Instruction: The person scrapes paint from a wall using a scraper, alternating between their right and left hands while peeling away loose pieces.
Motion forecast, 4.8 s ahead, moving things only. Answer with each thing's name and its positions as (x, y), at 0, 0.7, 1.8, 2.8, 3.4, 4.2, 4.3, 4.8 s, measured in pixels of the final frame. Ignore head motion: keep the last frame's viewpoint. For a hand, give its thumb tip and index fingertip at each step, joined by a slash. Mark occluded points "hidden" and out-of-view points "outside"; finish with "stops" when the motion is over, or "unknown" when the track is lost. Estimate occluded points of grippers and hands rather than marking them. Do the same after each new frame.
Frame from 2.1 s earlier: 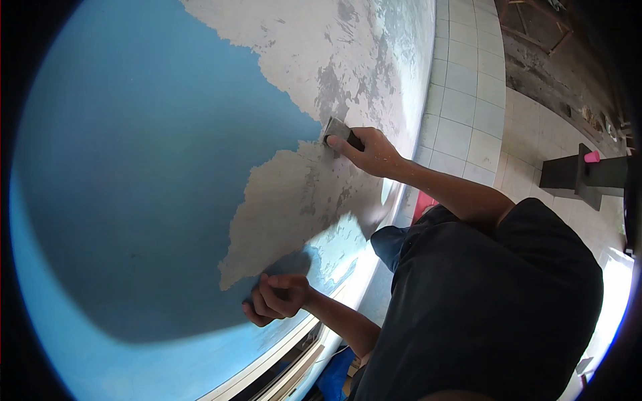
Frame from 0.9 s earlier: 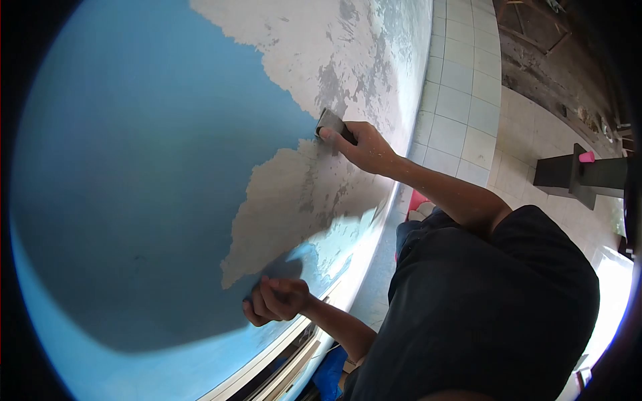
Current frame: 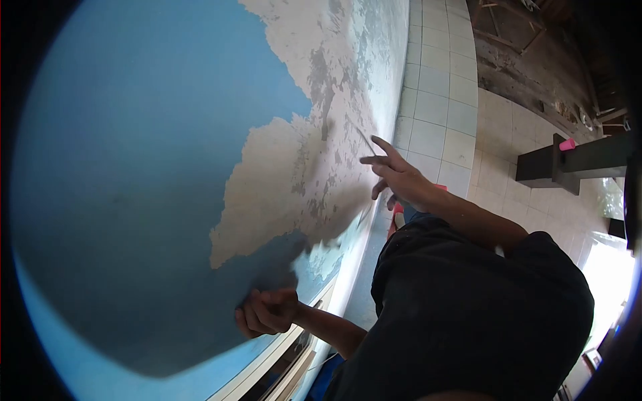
metal paint scraper: (370, 148) (321, 144) (324, 132) (324, 133) (322, 140) (318, 148) (319, 138) (317, 145)
right hand: (376, 172)/(374, 149) (345, 174)/(331, 148) (346, 166)/(331, 141) (347, 159)/(333, 134) (348, 164)/(331, 140) (345, 175)/(326, 152) stops

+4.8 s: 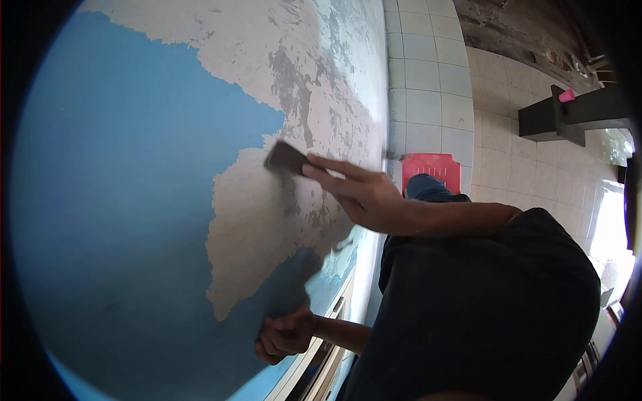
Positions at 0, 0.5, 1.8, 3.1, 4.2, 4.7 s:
metal paint scraper: (298, 163) (298, 171) (290, 164) (285, 173) (284, 159) (283, 157)
right hand: (337, 188)/(309, 170) (335, 191)/(308, 173) (330, 193)/(303, 175) (328, 197)/(296, 183) (328, 190)/(296, 172) (329, 191)/(294, 177)

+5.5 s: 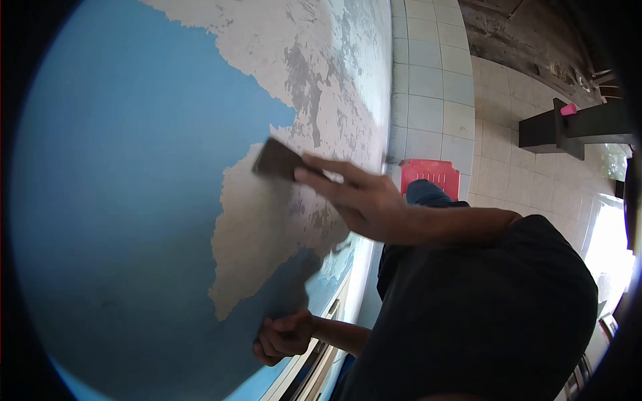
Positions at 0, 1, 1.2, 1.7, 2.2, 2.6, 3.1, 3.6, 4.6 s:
metal paint scraper: (291, 166) (292, 178) (288, 151) (291, 157) (290, 161) (289, 158) (291, 151) (287, 154) (289, 182)

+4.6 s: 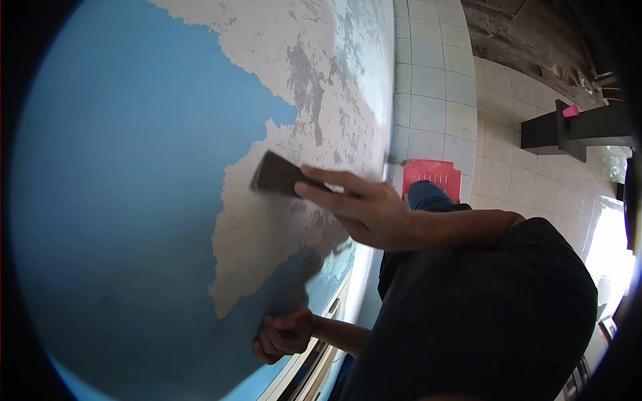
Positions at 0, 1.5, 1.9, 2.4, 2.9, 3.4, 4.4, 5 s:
metal paint scraper: (291, 180) (288, 155) (286, 170) (284, 162) (285, 161) (286, 175) (281, 172) (286, 179)

